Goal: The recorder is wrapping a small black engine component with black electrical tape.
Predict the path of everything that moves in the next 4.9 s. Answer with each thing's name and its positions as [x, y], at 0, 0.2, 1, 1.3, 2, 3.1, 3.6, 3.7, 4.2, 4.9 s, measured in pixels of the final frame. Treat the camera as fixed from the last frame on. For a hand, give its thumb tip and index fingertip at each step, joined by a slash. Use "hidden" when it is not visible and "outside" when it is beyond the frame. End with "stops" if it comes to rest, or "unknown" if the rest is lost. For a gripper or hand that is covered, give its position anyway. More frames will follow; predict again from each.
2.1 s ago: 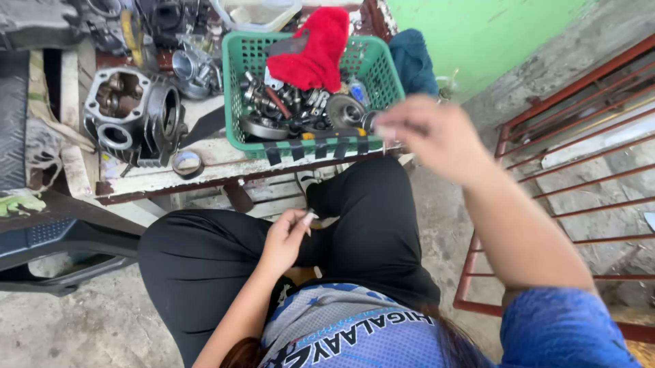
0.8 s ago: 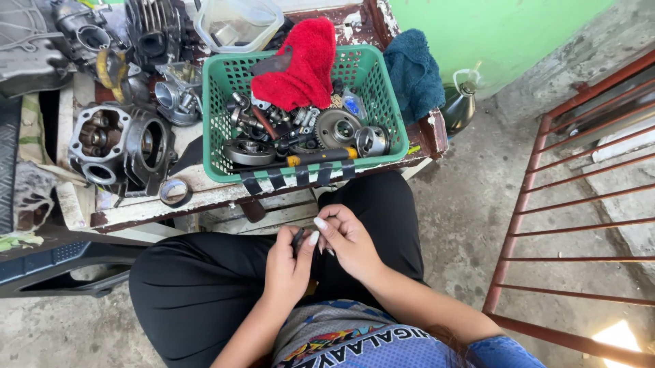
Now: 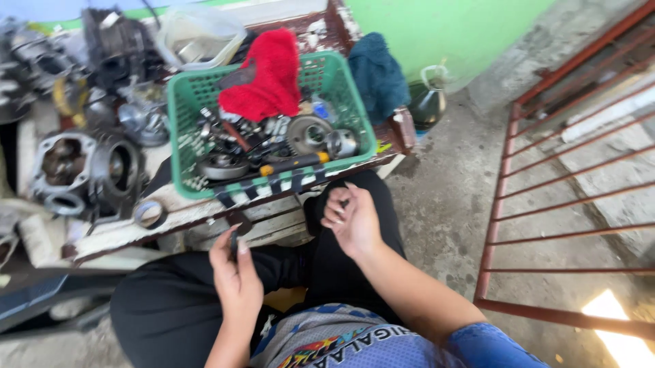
black rubber tube: [233, 245] [232, 236] [243, 255] [233, 253] [262, 268] [258, 288] [259, 289] [260, 288] [265, 288] [273, 279]
short black tube piece: [344, 204] hidden hidden hidden [348, 189] [320, 249] [318, 253] [317, 251] hidden hidden
strip of black electrical tape: [319, 174] [319, 174] [311, 171] [312, 165] [313, 195] [290, 278] [292, 282] [293, 280] [292, 272] [286, 269]
left hand: [245, 248]/[233, 230] [243, 244]/[232, 226] [252, 256]/[248, 240] [239, 260]/[235, 249] [274, 269]/[274, 258] [277, 291]/[270, 281] [275, 290]/[273, 275] [277, 290]/[272, 275] [277, 289]/[273, 281] [269, 286]/[269, 283]
right hand: [351, 187]/[341, 199] [324, 177]/[314, 178] [323, 179]/[314, 172] [315, 161]/[317, 156] [322, 182]/[313, 190] [292, 268]/[291, 275] [291, 273]/[290, 279] [291, 270]/[292, 280] [293, 259]/[298, 279] [285, 256]/[289, 284]

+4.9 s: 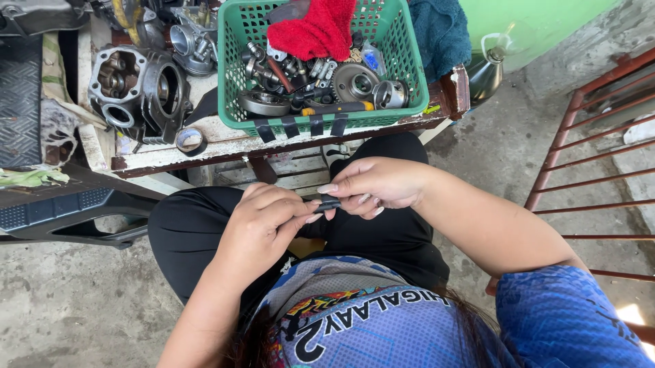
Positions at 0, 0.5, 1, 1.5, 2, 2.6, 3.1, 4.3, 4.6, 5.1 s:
black rubber tube: [315, 208] [301, 206] [306, 204] [311, 215] [304, 216] [310, 219] [311, 219] [309, 225] stops
short black tube piece: hidden hidden hidden [351, 168] [374, 151] hidden hidden hidden hidden hidden
strip of black electrical tape: [330, 201] [323, 194] [326, 195] [333, 205] [323, 203] [322, 210] [319, 209] [321, 223] [321, 222] [320, 229]
left hand: [313, 211]/[314, 208] [313, 212]/[309, 198] [326, 216]/[317, 193] [329, 217]/[325, 214] [320, 221]/[317, 214] [320, 222]/[313, 213] [318, 225]/[312, 216] [319, 222]/[318, 214] [316, 222]/[316, 212] [318, 222]/[321, 212]
right hand: [330, 189]/[328, 217] [326, 182]/[313, 185] [325, 183]/[311, 184] [331, 193]/[313, 176] [366, 155]/[349, 150] [376, 189]/[347, 176] [346, 216]/[344, 211] [342, 216]/[334, 214] stops

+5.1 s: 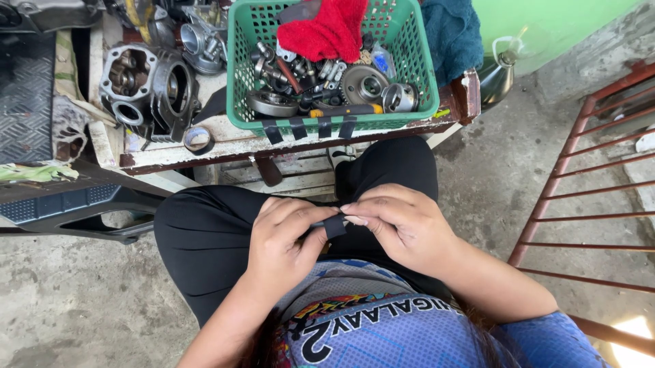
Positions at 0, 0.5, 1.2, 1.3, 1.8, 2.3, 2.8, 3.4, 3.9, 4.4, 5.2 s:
black rubber tube: [320, 224] [321, 228] [324, 214] [324, 214] [326, 217] [325, 218] [326, 218] [328, 213] [330, 211] [329, 205] [325, 200]
strip of black electrical tape: [335, 226] [334, 226] [333, 211] [332, 211] [333, 215] [331, 216] [331, 216] [334, 209] [337, 208] [338, 200] [333, 195]
left hand: [332, 219]/[336, 209] [335, 225]/[338, 217] [331, 220]/[335, 203] [329, 219]/[334, 204] [325, 221]/[335, 207] [321, 219]/[332, 214] [325, 219]/[330, 218] [328, 214]/[337, 198] [329, 212]/[334, 199] [327, 212]/[326, 200] [327, 201]/[331, 202]
right hand: [359, 213]/[348, 210] [355, 214]/[343, 211] [353, 210]/[349, 204] [352, 214]/[348, 204] [352, 212]/[347, 205] [350, 211]/[347, 205] [348, 210]/[345, 204] [347, 212]/[345, 207] [349, 208]/[346, 206] [345, 210]/[343, 188] [344, 194]/[341, 185]

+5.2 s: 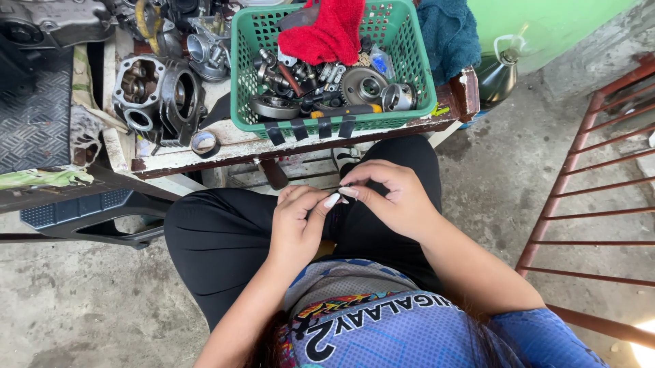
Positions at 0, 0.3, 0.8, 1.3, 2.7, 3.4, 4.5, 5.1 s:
black rubber tube: [330, 196] [334, 198] [334, 194] [332, 196] [330, 195] [325, 192] [255, 154] [247, 148]
short black tube piece: hidden [347, 191] [346, 190] [345, 188] [347, 184] [327, 178] hidden hidden
left hand: [331, 197]/[336, 198] [331, 200]/[338, 189] [335, 199]/[338, 195] [327, 192]/[333, 190] [325, 188]/[329, 185] [320, 192]/[335, 189] [249, 157]/[254, 162] [245, 151]/[250, 159]
right hand: [348, 189]/[344, 181] [352, 184]/[349, 179] [351, 187]/[346, 182] [348, 190]/[342, 181] [349, 191]/[347, 171] [331, 198]/[322, 192] [258, 159]/[253, 144] [248, 152]/[240, 143]

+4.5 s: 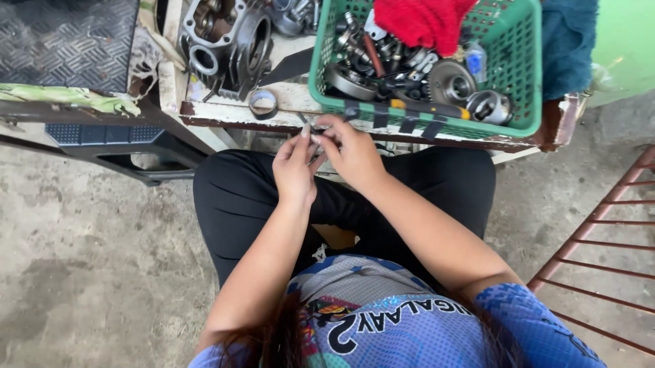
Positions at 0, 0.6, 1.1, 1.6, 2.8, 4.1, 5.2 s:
black rubber tube: [314, 132] [305, 122] [304, 125] [330, 152] [389, 193] [379, 185] [374, 185]
left hand: [305, 132]/[308, 138] [300, 124]/[301, 133] [300, 127]/[301, 136] [333, 161]/[329, 159] [381, 195]/[375, 186] [376, 187]/[376, 189] [378, 190]/[382, 188]
right hand: [318, 139]/[319, 122] [308, 128]/[301, 115] [312, 137]/[304, 120] [348, 157]/[335, 153] [393, 175]/[380, 165] [385, 202]/[373, 202] [384, 201]/[381, 206]

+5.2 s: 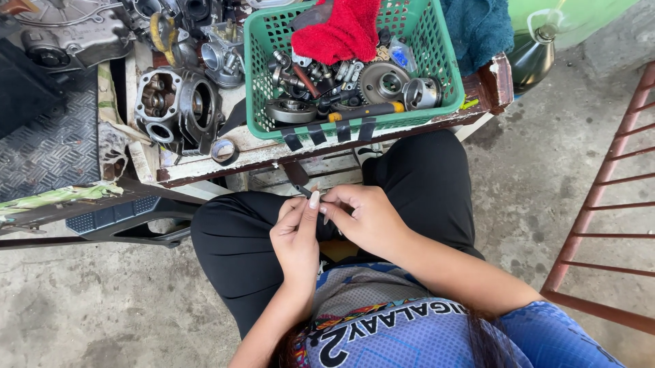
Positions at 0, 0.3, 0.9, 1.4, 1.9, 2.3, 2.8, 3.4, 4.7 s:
black rubber tube: [312, 197] [310, 200] [309, 201] [303, 195] [258, 185] [306, 202] [300, 188] [307, 191] [323, 210]
short black tube piece: hidden hidden hidden hidden hidden hidden outside [333, 154] [352, 195]
left hand: [317, 200]/[321, 198] [319, 199]/[322, 196] [309, 197]/[318, 193] [302, 193]/[314, 184] [253, 189]/[269, 194] [301, 190]/[315, 196] [296, 186]/[308, 185] [305, 187]/[315, 178] [317, 211]/[322, 203]
right hand: [323, 209]/[322, 214] [321, 215]/[322, 207] [326, 217]/[322, 204] [330, 222]/[327, 213] [361, 124]/[356, 118] outside outside [338, 157]/[332, 152] [347, 197]/[345, 194]

